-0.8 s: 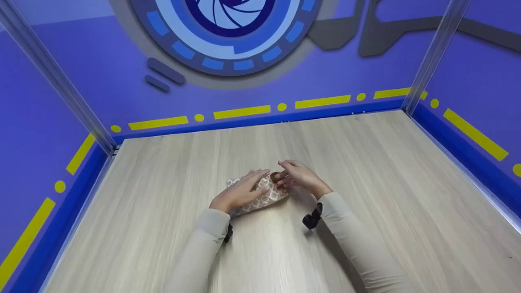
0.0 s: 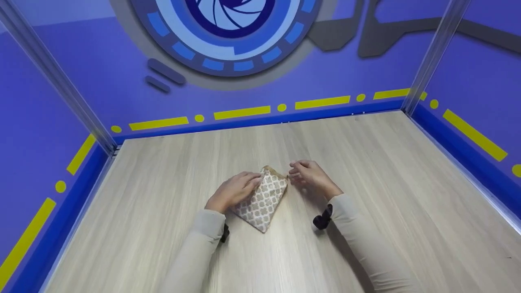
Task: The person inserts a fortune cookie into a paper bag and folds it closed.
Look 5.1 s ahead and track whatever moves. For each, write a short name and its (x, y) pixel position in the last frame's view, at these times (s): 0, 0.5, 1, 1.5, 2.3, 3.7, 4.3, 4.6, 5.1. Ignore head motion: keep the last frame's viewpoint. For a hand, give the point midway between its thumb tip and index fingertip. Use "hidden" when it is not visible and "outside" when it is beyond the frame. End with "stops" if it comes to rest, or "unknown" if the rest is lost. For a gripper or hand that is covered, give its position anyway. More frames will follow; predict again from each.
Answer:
patterned paper bag: (262, 199) (268, 198) (269, 198) (269, 195) (269, 195) (269, 201) (270, 202) (269, 203) (274, 203)
right hand: (294, 168) (287, 175) (283, 175) (282, 171) (282, 171) (284, 173) stops

